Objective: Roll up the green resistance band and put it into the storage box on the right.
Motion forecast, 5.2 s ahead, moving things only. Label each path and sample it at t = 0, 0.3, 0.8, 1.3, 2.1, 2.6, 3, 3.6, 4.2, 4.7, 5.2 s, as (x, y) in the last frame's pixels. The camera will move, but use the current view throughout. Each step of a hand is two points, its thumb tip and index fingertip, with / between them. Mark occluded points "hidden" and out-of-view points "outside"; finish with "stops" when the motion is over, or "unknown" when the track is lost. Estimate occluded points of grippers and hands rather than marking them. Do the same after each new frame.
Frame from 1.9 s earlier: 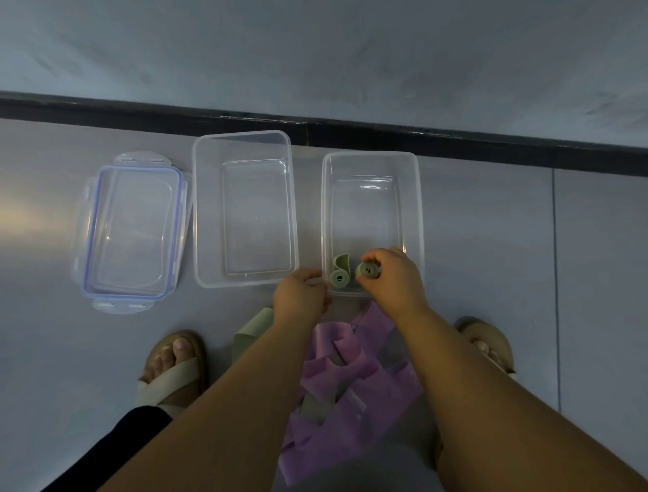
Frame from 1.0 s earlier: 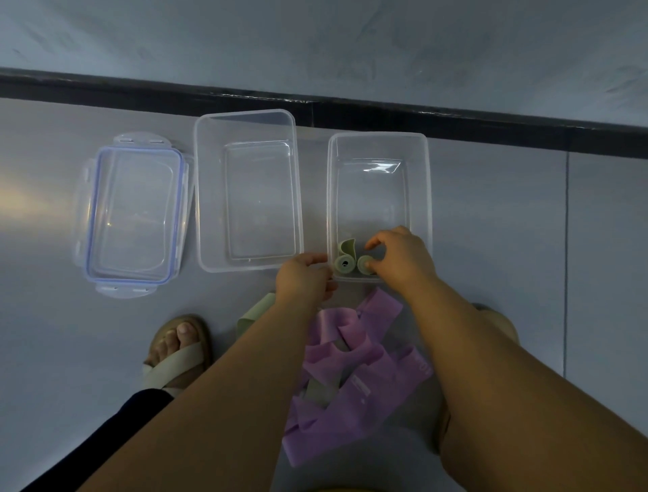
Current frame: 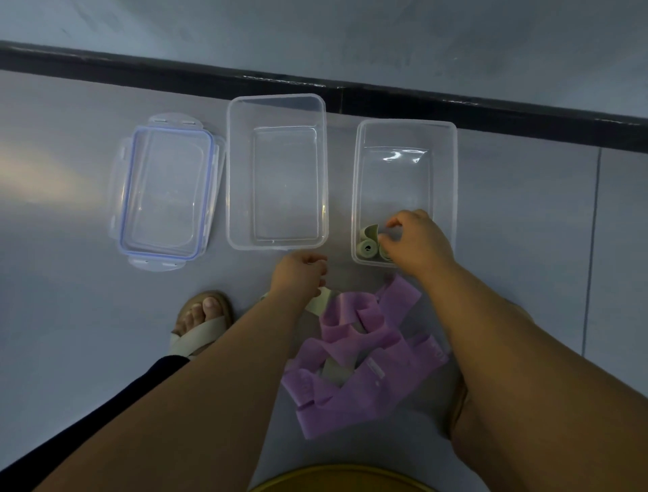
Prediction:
green resistance band marked 30: (316, 302) (316, 302) (292, 341) (294, 420) hidden hidden hidden hidden (263, 164) hidden hidden
left hand: (320, 263)/(326, 261) (284, 280)/(274, 265) (281, 311)/(283, 308) (243, 393)/(267, 384) unknown
right hand: (382, 231)/(388, 223) (324, 253)/(336, 262) (318, 321)/(321, 321) (329, 357)/(327, 369) unknown

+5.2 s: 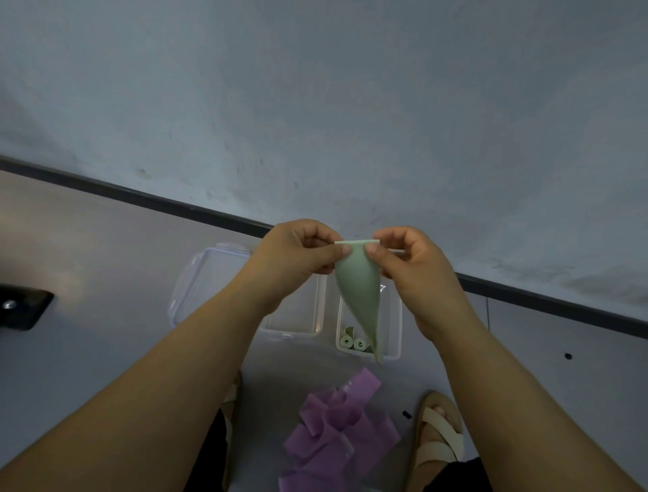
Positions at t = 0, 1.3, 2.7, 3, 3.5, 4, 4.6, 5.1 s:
left hand: (346, 250)/(343, 249) (356, 246)/(357, 245) (352, 249)/(356, 239) stops
right hand: (368, 242)/(372, 236) (372, 240)/(368, 242) (370, 236)/(361, 231) (365, 241)/(361, 242) (366, 245)/(365, 236) (361, 251)/(366, 239) (364, 242)/(357, 240) (365, 246)/(365, 233)

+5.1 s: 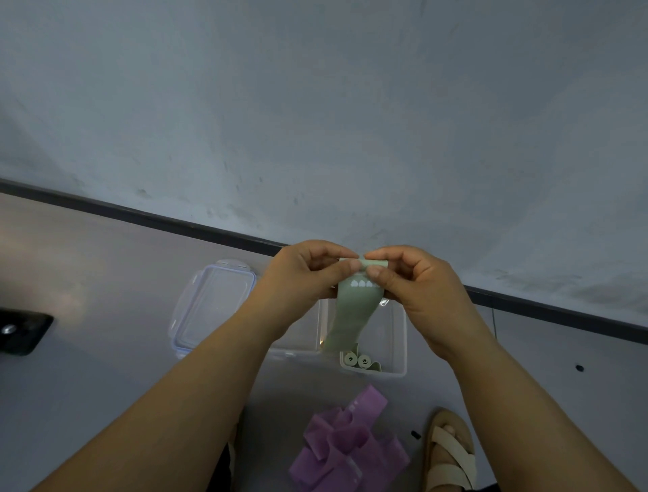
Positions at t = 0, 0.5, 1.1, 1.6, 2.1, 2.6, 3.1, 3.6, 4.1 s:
green resistance band marked 30: (356, 296) (352, 298) (362, 294) (354, 291) (353, 297) (340, 317) (340, 341) (334, 342) (343, 341)
left hand: (357, 265)/(360, 261) (356, 273)/(359, 257) (357, 276)/(360, 250) (357, 273)/(359, 257) (356, 271)/(357, 254) (353, 303)/(364, 297) (361, 322)/(371, 324) stops
right hand: (367, 267)/(366, 255) (361, 272)/(363, 252) (368, 264)/(363, 256) (362, 275)/(362, 256) (367, 268)/(362, 256) (348, 347)/(329, 265) (355, 366)/(336, 299) (353, 367)/(328, 291) (359, 371)/(335, 296)

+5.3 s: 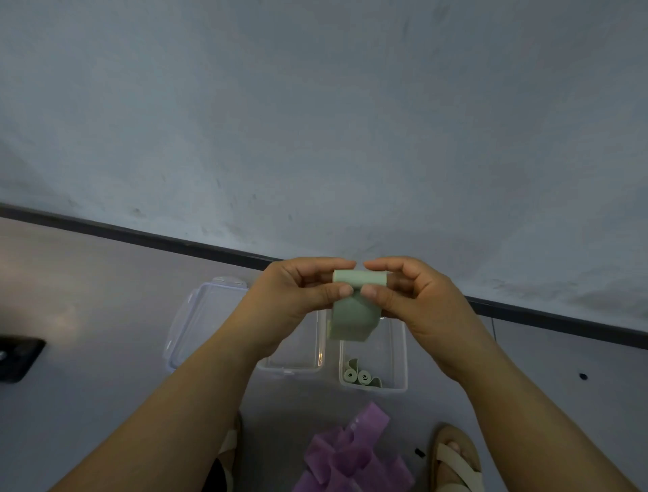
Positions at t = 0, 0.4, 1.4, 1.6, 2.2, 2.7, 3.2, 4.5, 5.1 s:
green resistance band marked 30: (356, 302) (358, 311) (328, 354) (325, 355) (323, 349) (325, 335) (336, 313) (349, 308) (347, 299)
left hand: (348, 290)/(355, 266) (352, 292)/(356, 258) (360, 340)/(366, 333) (360, 330)/(370, 336) (354, 325)/(357, 334) (359, 306)/(357, 310) (351, 288)/(355, 282) (353, 287)/(354, 273) (350, 295)/(352, 266)
right hand: (366, 286)/(362, 265) (366, 282)/(365, 269) (337, 382)/(316, 303) (341, 382)/(332, 307) (343, 369)/(332, 291) (350, 328)/(338, 286) (355, 282)/(353, 281) (363, 288)/(365, 267) (369, 274)/(359, 269)

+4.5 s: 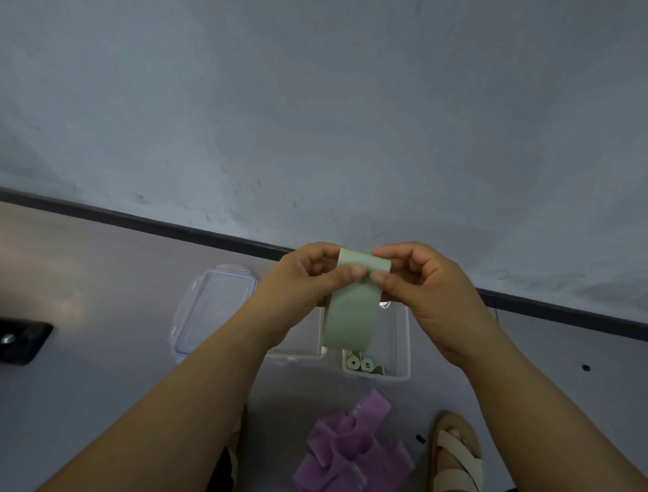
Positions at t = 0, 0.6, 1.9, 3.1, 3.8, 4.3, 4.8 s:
green resistance band marked 30: (356, 294) (354, 285) (345, 335) (352, 317) (347, 314) (350, 314) (348, 329)
left hand: (361, 273)/(361, 260) (357, 281)/(360, 253) (369, 342)/(382, 317) (361, 296)/(357, 311) (370, 294)/(367, 303) (373, 303)/(373, 306) (384, 317)/(372, 324)
right hand: (371, 274)/(373, 253) (376, 260)/(367, 255) (360, 363)/(339, 290) (367, 348)/(355, 279) (360, 347)/(352, 272) (364, 352)/(347, 277) (357, 363)/(347, 297)

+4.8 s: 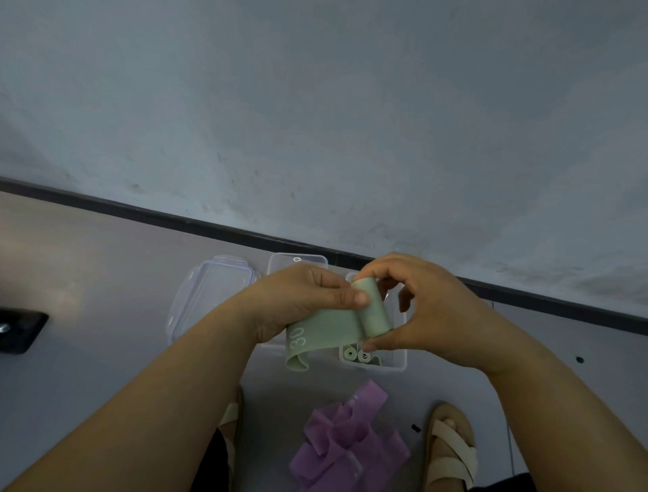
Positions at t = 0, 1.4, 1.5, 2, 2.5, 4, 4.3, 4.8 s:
green resistance band marked 30: (346, 319) (347, 321) (347, 322) (343, 310) (365, 286) (356, 291) (355, 293) (355, 278)
left hand: (383, 306)/(371, 314) (371, 306)/(366, 305) (373, 309)/(367, 307) (371, 302)/(367, 305) (359, 308)/(357, 299) (353, 273)/(341, 273) (381, 286)/(348, 271) (376, 275)/(382, 264)
right hand: (355, 352)/(346, 286) (360, 337)/(346, 286) (359, 339)/(346, 289) (363, 348)/(342, 264) (381, 324)/(367, 254) (359, 311)/(354, 268) (357, 314)/(355, 276) (355, 319)/(350, 243)

